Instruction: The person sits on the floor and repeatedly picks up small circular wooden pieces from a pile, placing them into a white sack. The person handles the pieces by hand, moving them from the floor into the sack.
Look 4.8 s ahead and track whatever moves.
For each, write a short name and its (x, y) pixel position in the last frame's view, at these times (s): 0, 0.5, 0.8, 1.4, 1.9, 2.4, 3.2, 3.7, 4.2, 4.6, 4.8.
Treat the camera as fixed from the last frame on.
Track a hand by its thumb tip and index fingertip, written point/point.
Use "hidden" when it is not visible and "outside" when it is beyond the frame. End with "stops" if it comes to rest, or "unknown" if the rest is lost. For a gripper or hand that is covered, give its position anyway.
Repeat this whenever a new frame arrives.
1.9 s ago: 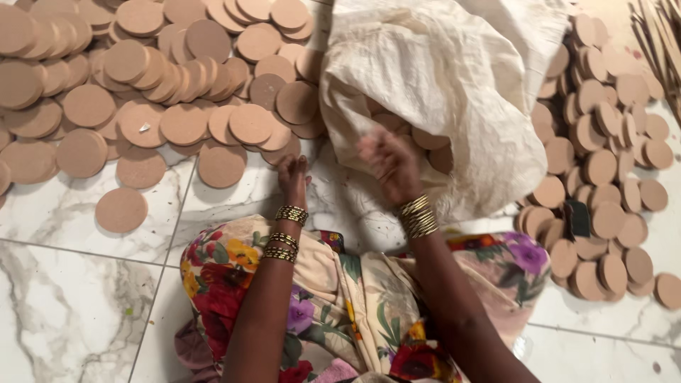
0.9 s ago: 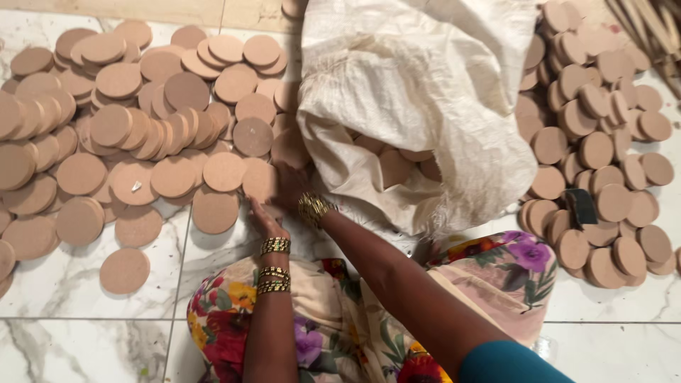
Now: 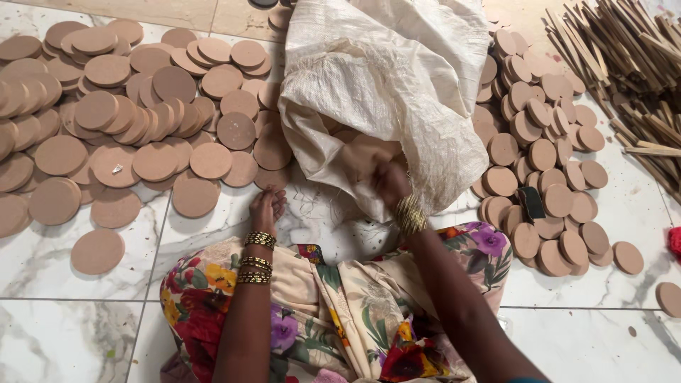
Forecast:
tan wooden disc: (195, 195) (195, 195) (195, 195) (195, 195) (195, 195) (195, 195) (206, 185) (227, 180) (283, 188) (328, 216) (323, 220)
brown wooden disc: (239, 168) (239, 168) (239, 168) (254, 175) (275, 190) (280, 186) (280, 186) (297, 208) (312, 227) hidden hidden
few stacked wooden discs: (271, 176) (271, 176) (267, 167) (282, 178) (318, 219) (326, 222) (382, 172) stops
left hand: (271, 182)/(277, 182) (225, 166)/(223, 166) (226, 165)/(213, 170) (254, 165)/(234, 169) (268, 182)/(258, 180) (310, 195)/(319, 198) (237, 191)/(179, 171) (246, 190)/(201, 165) (296, 206)/(268, 169) (335, 245)/(319, 186) (335, 246)/(318, 182)
right hand: (376, 155)/(369, 161) (307, 184)/(297, 180) (255, 162)/(264, 138) (273, 181)/(283, 154) (311, 213)/(315, 203) (328, 217)/(324, 209) (306, 201)/(296, 196) (266, 199)/(271, 178) (318, 208)/(315, 211) (325, 213)/(316, 211) (316, 227)/(314, 213)

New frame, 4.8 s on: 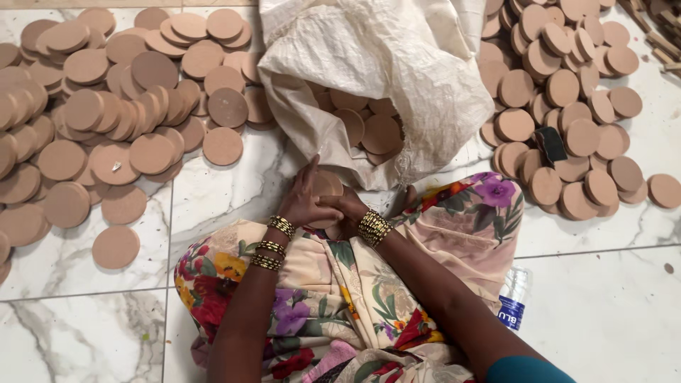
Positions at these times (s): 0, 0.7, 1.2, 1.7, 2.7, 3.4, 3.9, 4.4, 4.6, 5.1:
white woven sack: (372, 80) (378, 74) (375, 55) (375, 52) (362, 53) (360, 51) (364, 49) (368, 58) (366, 53) (360, 49)
tan wooden disc: (325, 191) (340, 220) (331, 219) (374, 120) hidden hidden hidden hidden hidden hidden
left hand: (340, 217)/(313, 153) (340, 218)/(335, 188) (329, 215)/(319, 190) (354, 127)/(353, 115) (351, 63)/(310, 27) (384, 124)/(352, 83) (367, 120)/(324, 83) (381, 158)/(348, 116) (378, 117)/(348, 79) (371, 88)/(353, 63)
right hand: (320, 199)/(317, 185) (371, 102)/(379, 103) (395, 114)/(399, 115) (393, 118)/(397, 117) (397, 132)/(403, 128) (398, 139)/(406, 134) (408, 130)/(416, 123) (406, 128)/(414, 118) (406, 134)/(415, 124) (415, 137)/(424, 126)

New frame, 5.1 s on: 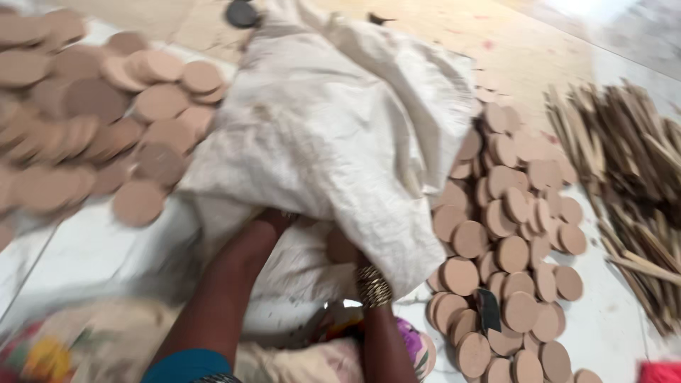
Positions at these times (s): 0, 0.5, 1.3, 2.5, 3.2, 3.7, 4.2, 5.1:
white woven sack: (330, 149) (351, 147) (359, 155) stops
left hand: (329, 190)/(319, 159) (264, 239)/(267, 224) (8, 170)/outside (108, 181)/(87, 190) (89, 162)/(47, 155) (60, 213)/(21, 196) outside (56, 192)/(18, 177)
right hand: (361, 249)/(375, 239) (331, 231)/(342, 214) (143, 224)/(148, 189) (193, 226)/(208, 185) (204, 223)/(218, 189) (202, 221)/(214, 185) (212, 226)/(225, 192) (173, 217)/(180, 181)

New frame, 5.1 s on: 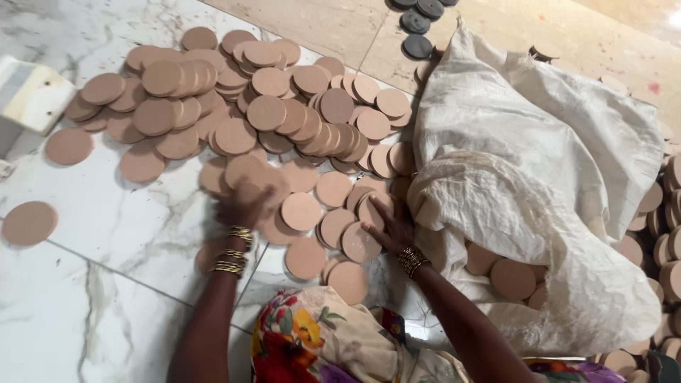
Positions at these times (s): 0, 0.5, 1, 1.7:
round wooden disc: (211, 259) (211, 259) (323, 271) (345, 265)
left hand: (277, 191)/(246, 174) (329, 217)/(308, 193) (336, 242)/(315, 208) (355, 300)/(330, 240)
right hand: (362, 227)/(371, 196) (405, 267)/(404, 237) (359, 286)/(346, 273) (394, 326)/(387, 307)

